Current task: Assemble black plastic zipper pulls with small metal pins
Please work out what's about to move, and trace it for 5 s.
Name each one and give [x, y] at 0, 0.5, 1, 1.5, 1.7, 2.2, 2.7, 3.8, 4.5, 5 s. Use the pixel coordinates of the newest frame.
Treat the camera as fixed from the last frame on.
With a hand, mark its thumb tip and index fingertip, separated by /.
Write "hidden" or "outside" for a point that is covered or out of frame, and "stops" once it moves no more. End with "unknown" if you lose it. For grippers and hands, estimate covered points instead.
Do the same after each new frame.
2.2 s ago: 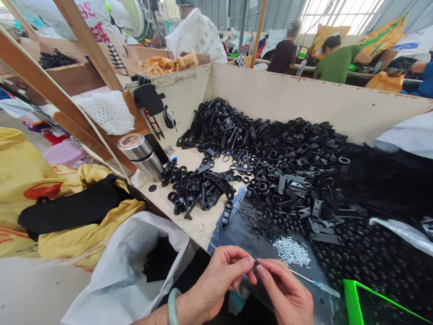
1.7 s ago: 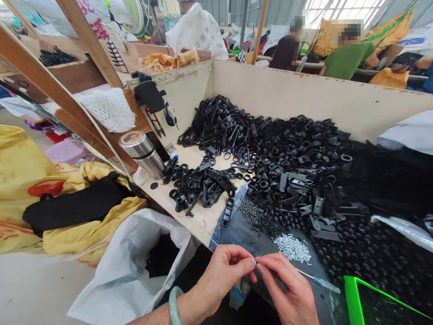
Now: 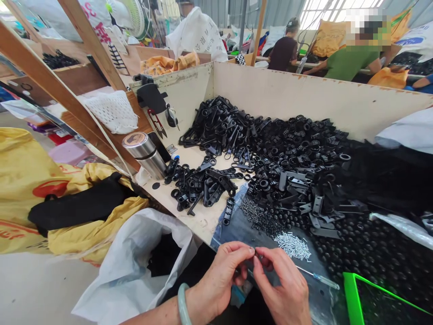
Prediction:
black plastic pull body with ring end: [229, 211] [229, 211] [234, 222] [247, 272] [244, 263] [244, 265] [243, 258] stops
small metal pin with dark tip: [255, 252] [252, 258] [257, 261] [256, 273] [253, 275] [250, 268] [246, 264] hidden hidden hidden
left hand: [252, 250]/[247, 250] [238, 236]/[237, 244] [236, 233]/[233, 212] [253, 299]/[251, 270] [257, 282]/[251, 259] [250, 256]/[250, 265] [250, 264]/[250, 265] [241, 271]/[247, 265] [247, 282]/[248, 264] [255, 282]/[248, 264]
right hand: [257, 260]/[255, 254] [255, 260]/[254, 258] [260, 263]/[258, 264] [259, 275]/[258, 273] [258, 278]/[257, 276] [255, 269]/[251, 267] [252, 269]/[246, 265] [249, 263]/[246, 272] [251, 275]/[245, 264] [245, 269]/[241, 259]

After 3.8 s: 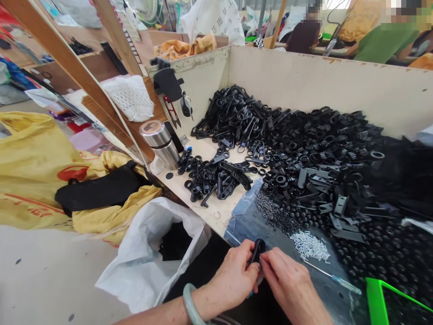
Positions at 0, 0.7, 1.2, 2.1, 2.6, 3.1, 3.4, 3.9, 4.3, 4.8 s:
black plastic pull body with ring end: [256, 254] [257, 255] [257, 254] [268, 256] [265, 251] [275, 254] stops
flat black plastic cover piece: hidden hidden hidden [343, 232] [346, 231] [281, 261] [272, 261] [272, 264] stops
left hand: [256, 266]/[263, 260] [262, 277]/[263, 259] [273, 278]/[264, 260] [272, 252]/[271, 248] [269, 261]/[272, 244] [278, 247]/[281, 247] [279, 254]/[279, 253] [277, 252]/[278, 254] [275, 250]/[276, 249] [279, 255]/[280, 253]
right hand: [266, 259]/[262, 267] [265, 270]/[259, 259] [259, 264]/[256, 254] [341, 232]/[354, 232] [356, 240]/[355, 234] [291, 296]/[279, 273] [280, 292]/[263, 272] [273, 290]/[268, 273] [279, 292]/[273, 278] [275, 291]/[270, 276]

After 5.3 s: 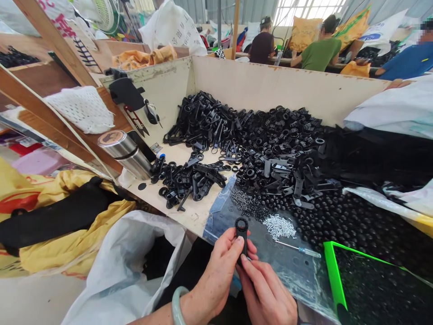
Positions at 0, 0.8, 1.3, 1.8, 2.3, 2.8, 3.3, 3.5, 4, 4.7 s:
black plastic pull body with ring end: [242, 238] [237, 256] [234, 245] [231, 247] [250, 241] [246, 228] [246, 228] [246, 228] [257, 238] [265, 241]
small round black knob: hidden hidden hidden hidden hidden [301, 226] [293, 235] [281, 240] hidden hidden
small silver screw: hidden hidden hidden hidden hidden [274, 217] [287, 235] [278, 241] hidden hidden
left hand: [246, 237]/[250, 237] [241, 261]/[248, 247] [237, 247]/[234, 243] [235, 255]/[236, 249] [244, 243]/[254, 243] [268, 218]/[275, 220] [289, 236]/[294, 230] [279, 242]/[285, 236] [261, 244]/[266, 238] [266, 243]/[274, 240]
right hand: [245, 275]/[238, 262] [242, 257]/[237, 237] [226, 257]/[222, 255] [237, 264]/[231, 259] [272, 246]/[269, 236] [304, 227]/[299, 225] [299, 240]/[292, 232] [282, 247]/[277, 240] [302, 240]/[298, 241] [298, 236]/[297, 241]

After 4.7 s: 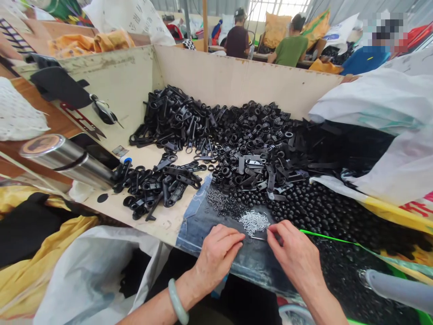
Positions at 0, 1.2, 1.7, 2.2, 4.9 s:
grey electric screwdriver: [402, 289] [402, 289] [402, 289] [325, 238] hidden
left hand: [240, 243]/[247, 238] [240, 244]/[242, 243] [241, 245]/[243, 244] [239, 246]/[242, 244] [172, 206]/[175, 205]
right hand: [271, 230]/[271, 234] [244, 241]/[240, 241] unknown

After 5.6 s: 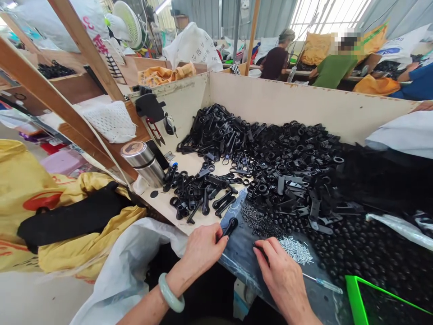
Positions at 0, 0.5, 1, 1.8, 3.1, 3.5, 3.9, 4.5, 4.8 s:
small metal pin with dark tip: hidden hidden hidden [247, 251] [254, 246] [253, 249] [257, 250] [261, 256] [260, 258]
left hand: [224, 236]/[220, 242] [233, 234]/[236, 234] [252, 245]/[256, 250] [251, 244]/[248, 253] [254, 242]/[255, 250] [256, 244]/[254, 255] [257, 246]/[254, 257] [263, 254]/[263, 265] [263, 256]/[264, 267]
right hand: [259, 248]/[256, 247] [262, 248]/[259, 251] [266, 249]/[259, 249] [263, 239]/[262, 240] [266, 247]/[263, 245] [259, 258]/[253, 251] [260, 261]/[256, 254] [264, 261]/[263, 257] [263, 264]/[262, 261]

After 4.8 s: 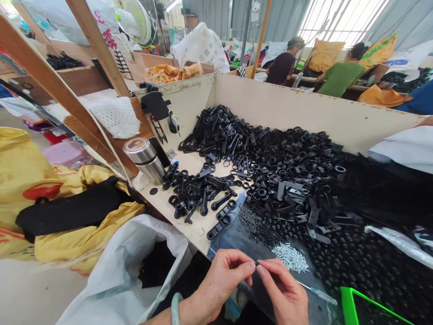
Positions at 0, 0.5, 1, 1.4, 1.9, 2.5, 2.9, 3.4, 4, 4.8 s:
black plastic pull body with ring end: [219, 227] [219, 227] [219, 227] [219, 227] [218, 227] [236, 258] [250, 273] [249, 272] [247, 272] [246, 266]
small metal pin with dark tip: [256, 264] [253, 262] [251, 257] [252, 256] [251, 260] [253, 274] [258, 275] [254, 275] hidden hidden
left hand: [259, 262]/[259, 273] [255, 261]/[250, 269] [248, 260]/[244, 259] [251, 260]/[246, 263] [216, 231]/[217, 229] [238, 267]/[240, 253] [258, 285]/[257, 269] [256, 280]/[256, 267] [249, 282]/[251, 273] [250, 278]/[248, 267]
right hand: [259, 270]/[257, 267] [256, 275]/[251, 264] [256, 264]/[253, 257] [255, 265]/[252, 260] [254, 266]/[253, 261] [255, 278]/[253, 272] [261, 283]/[259, 276] [261, 284]/[253, 276] [257, 284]/[251, 283] [255, 267]/[253, 278]

